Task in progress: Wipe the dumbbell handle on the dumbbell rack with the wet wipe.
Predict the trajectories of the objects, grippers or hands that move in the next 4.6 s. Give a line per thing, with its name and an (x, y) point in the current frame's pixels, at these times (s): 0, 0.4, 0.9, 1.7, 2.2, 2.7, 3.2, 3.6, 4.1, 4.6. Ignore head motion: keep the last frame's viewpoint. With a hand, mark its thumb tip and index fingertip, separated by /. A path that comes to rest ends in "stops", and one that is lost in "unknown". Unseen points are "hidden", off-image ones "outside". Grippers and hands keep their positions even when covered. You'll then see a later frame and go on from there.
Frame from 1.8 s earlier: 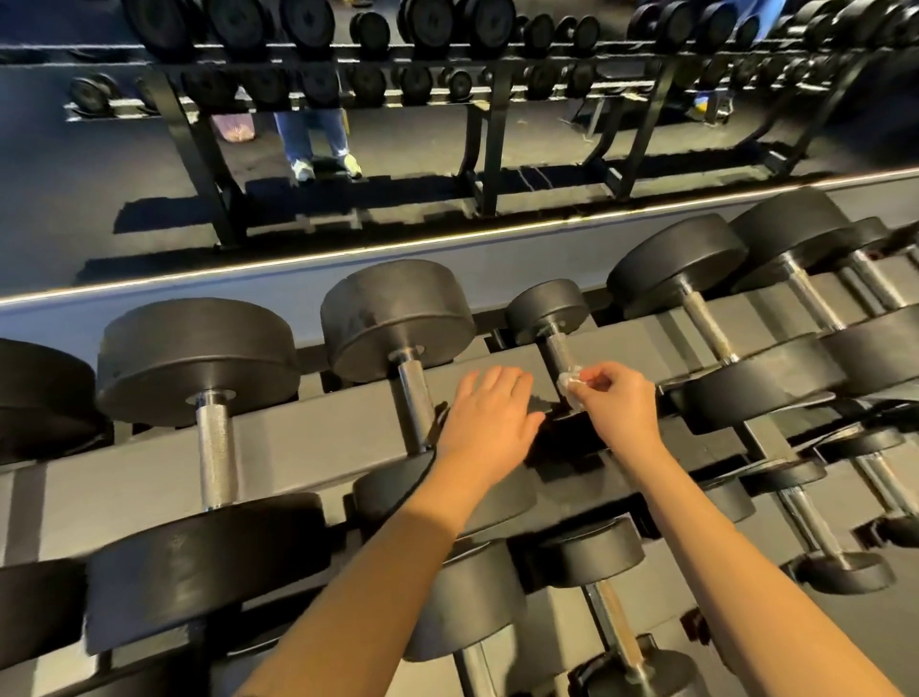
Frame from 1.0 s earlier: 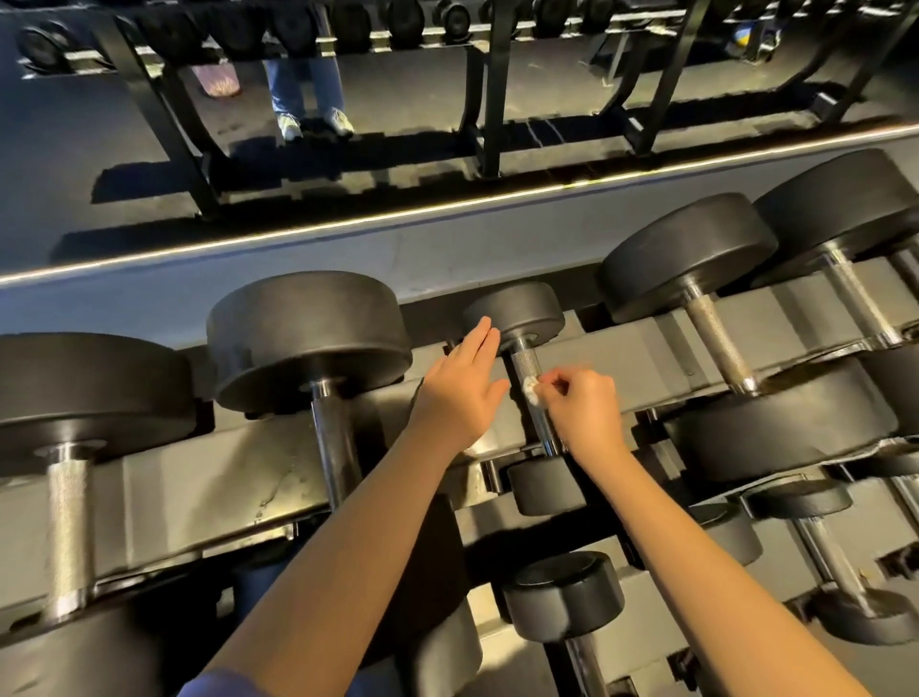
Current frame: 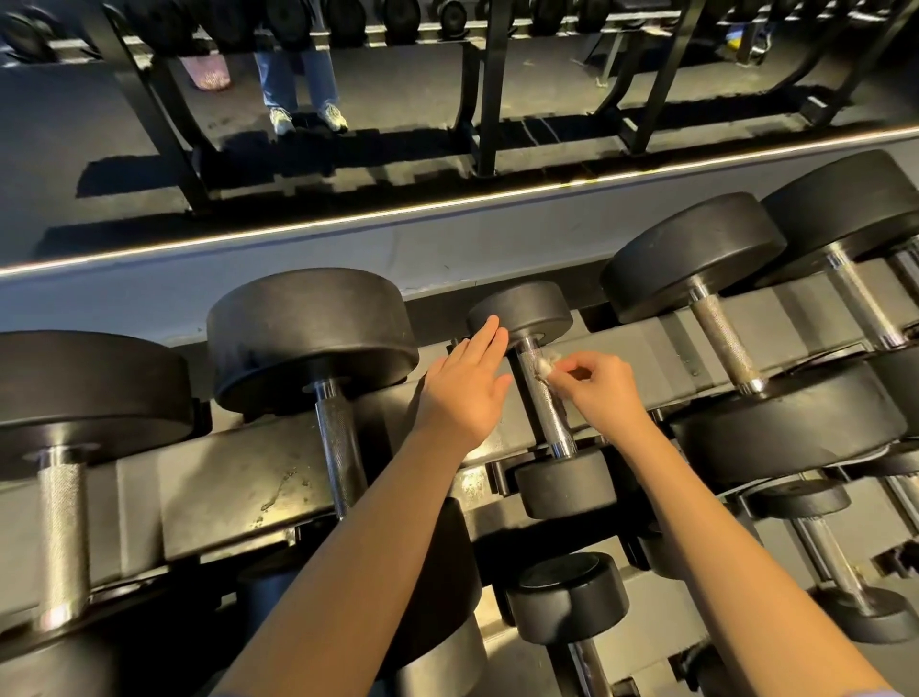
white wet wipe: (544, 366) (541, 374) (541, 369) (541, 368) (551, 401) (559, 422) (541, 375) (554, 428) (548, 412) (531, 376)
left hand: (506, 365)/(501, 316) (506, 366)/(501, 317) (505, 366)/(500, 318) (504, 366)/(500, 319) (499, 366)/(500, 329) (500, 359)/(499, 313) (509, 359)/(502, 314) (509, 368)/(505, 318) (543, 402)/(542, 395) (529, 383)/(524, 387)
right hand: (545, 369)/(550, 371) (544, 376)/(546, 372) (539, 365)/(545, 362) (542, 363)/(545, 366) (550, 393)/(556, 392) (561, 419)/(557, 414) (548, 373)/(548, 370) (561, 430)/(561, 427) (565, 408)/(554, 393) (571, 415)/(562, 409)

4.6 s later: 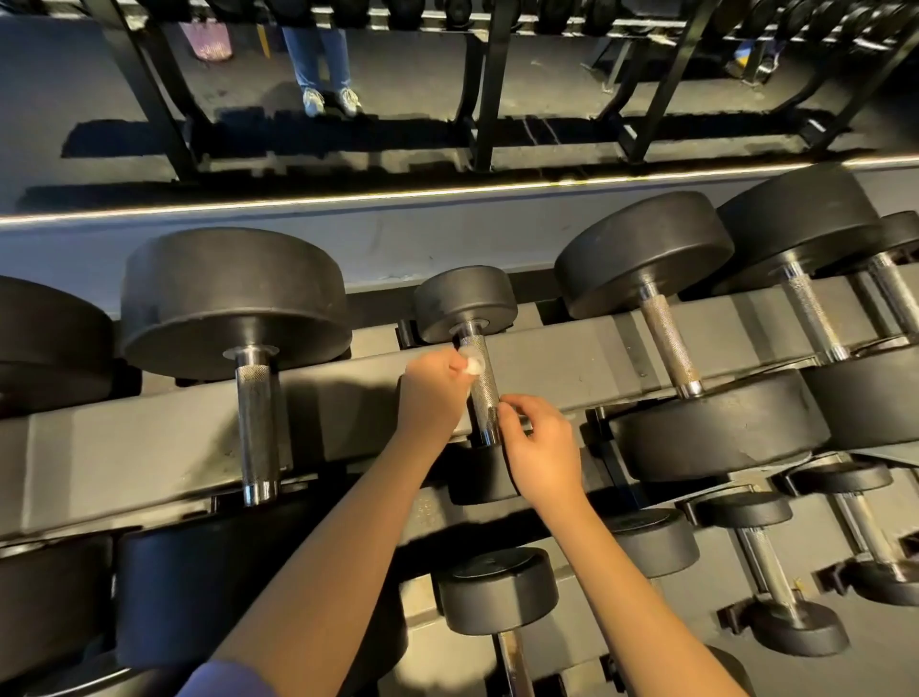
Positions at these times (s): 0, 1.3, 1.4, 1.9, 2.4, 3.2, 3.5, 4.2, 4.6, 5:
white wet wipe: (471, 362) (473, 385) (469, 367) (479, 414) (497, 400) (479, 366) (481, 359) (536, 442) (557, 644) (533, 688)
left hand: (468, 369)/(463, 373) (473, 379)/(467, 382) (469, 359)/(461, 360) (477, 394)/(478, 403) (451, 327)/(442, 289) (449, 328)/(446, 291) (450, 326)/(445, 288) (465, 432)/(473, 410) (480, 635)/(497, 616) (486, 656)/(492, 596)
right hand: (502, 402)/(497, 397) (509, 406)/(498, 406) (510, 406)/(498, 406) (496, 409)/(493, 388) (500, 402)/(504, 395) (485, 365)/(488, 367) (484, 360)/(488, 360) (545, 440)/(545, 443) (560, 653)/(560, 664) (543, 688)/outside

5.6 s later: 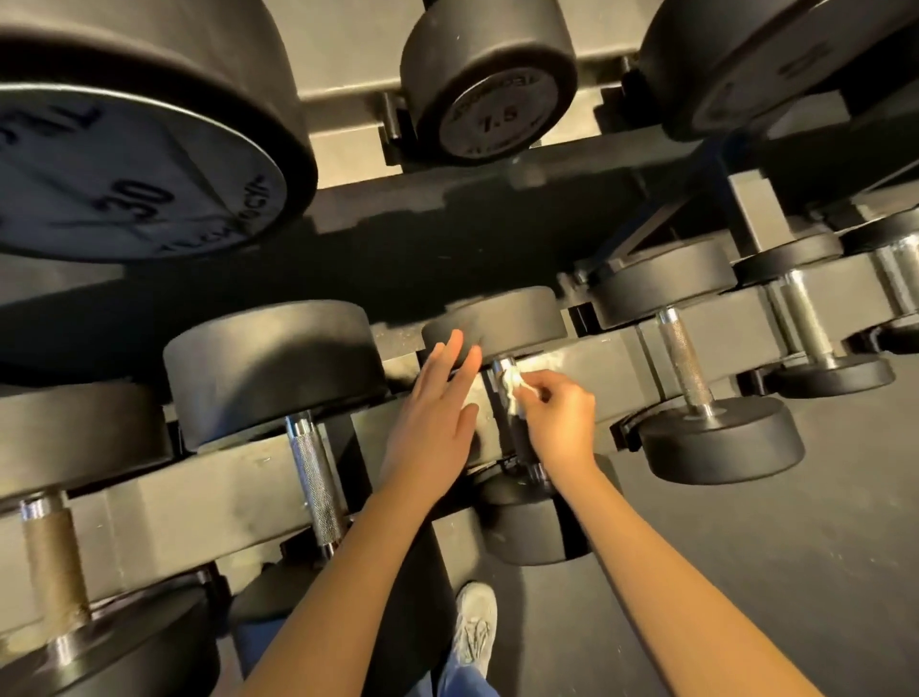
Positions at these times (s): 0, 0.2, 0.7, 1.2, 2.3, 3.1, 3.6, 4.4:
white wet wipe: (513, 385) (512, 376) (511, 382) (525, 406) (528, 445) (502, 391) (513, 409) (517, 416)
left hand: (474, 396)/(476, 333) (475, 397)/(477, 334) (476, 396)/(478, 333) (470, 396)/(477, 332) (473, 403)/(473, 337) (501, 379)/(499, 405) (515, 395)/(504, 388) (521, 407)/(516, 422)
right hand: (523, 386)/(523, 376) (518, 373)/(517, 372) (520, 379)/(519, 378) (531, 405)/(533, 399) (546, 441)/(537, 443) (557, 438)/(551, 421) (560, 435)/(552, 422) (570, 435)/(555, 437)

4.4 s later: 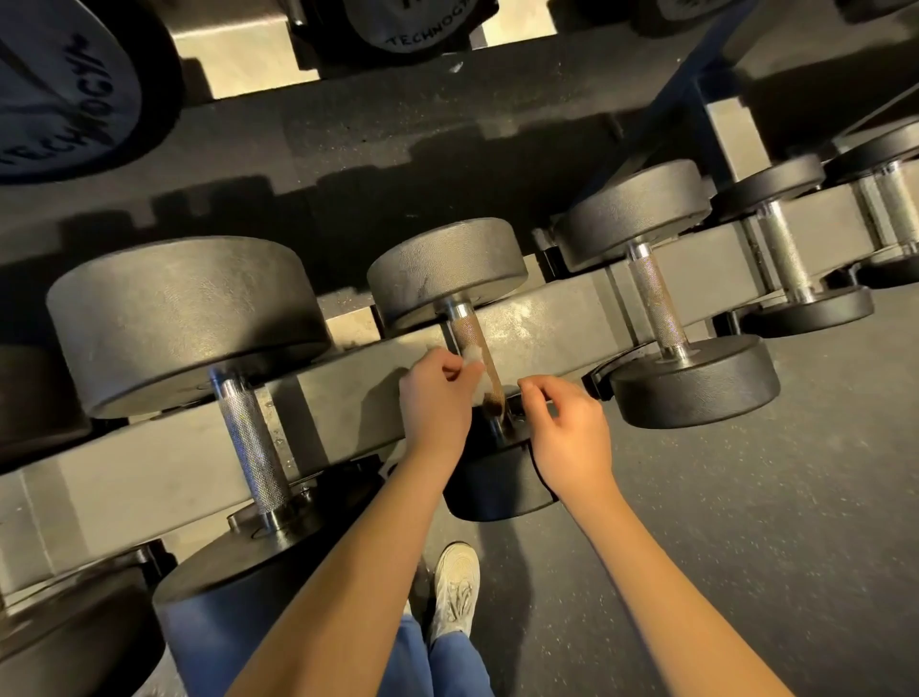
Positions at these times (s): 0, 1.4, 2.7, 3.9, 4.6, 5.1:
white wet wipe: (474, 366) (646, 275) (709, 296) (661, 315) (665, 303) (707, 306)
left hand: (477, 356)/(473, 372) (640, 267)/(648, 281) (699, 284)/(707, 284) (635, 241)/(630, 186) (633, 240)/(632, 183) (643, 232)/(633, 188)
right hand: (530, 382)/(515, 387) (707, 320)/(699, 311) (717, 292)/(701, 283) (668, 311)/(672, 316) (670, 299)/(679, 303) (716, 299)/(712, 310)

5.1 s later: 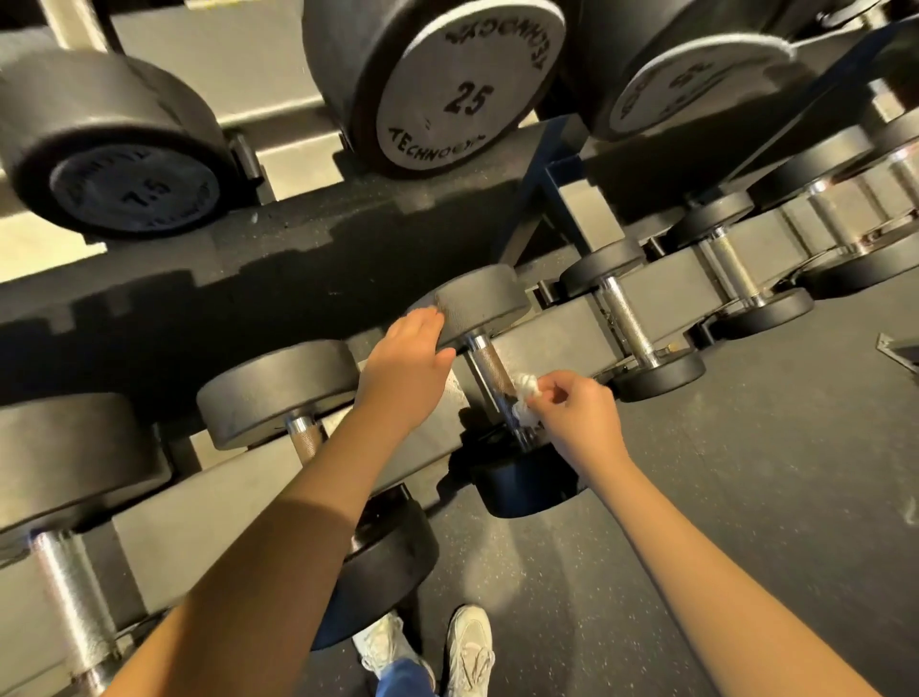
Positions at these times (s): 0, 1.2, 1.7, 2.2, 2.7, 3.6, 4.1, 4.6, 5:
white wet wipe: (526, 398) outside outside outside outside outside outside outside outside
left hand: (447, 341)/(441, 300) outside outside outside outside outside outside outside outside
right hand: (531, 391)/(531, 401) outside outside outside outside outside outside outside outside

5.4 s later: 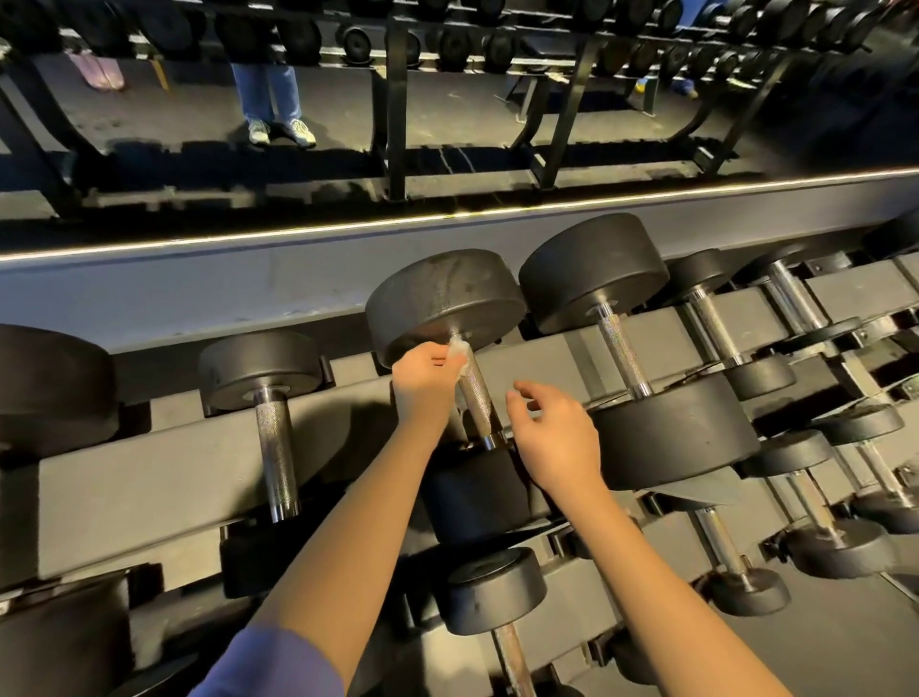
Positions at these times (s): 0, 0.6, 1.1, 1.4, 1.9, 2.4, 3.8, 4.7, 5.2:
white wet wipe: (459, 352) (457, 378) (473, 398) (482, 422) (505, 387) (483, 392) (634, 335) (641, 375) (614, 312)
left hand: (459, 344)/(460, 353) (464, 373)/(464, 388) (472, 392)/(465, 409) (490, 417)/(473, 420) (468, 349)/(471, 341) (435, 340)/(436, 299) (597, 301)/(597, 256) (610, 292)/(610, 249) (607, 293)/(613, 255)
right hand: (514, 387)/(516, 378) (520, 389)/(511, 402) (519, 389)/(512, 413) (520, 391)/(513, 412) (510, 388)/(507, 384) (473, 388)/(493, 395) (644, 334)/(636, 325) (648, 380)/(651, 374) (617, 308)/(620, 317)

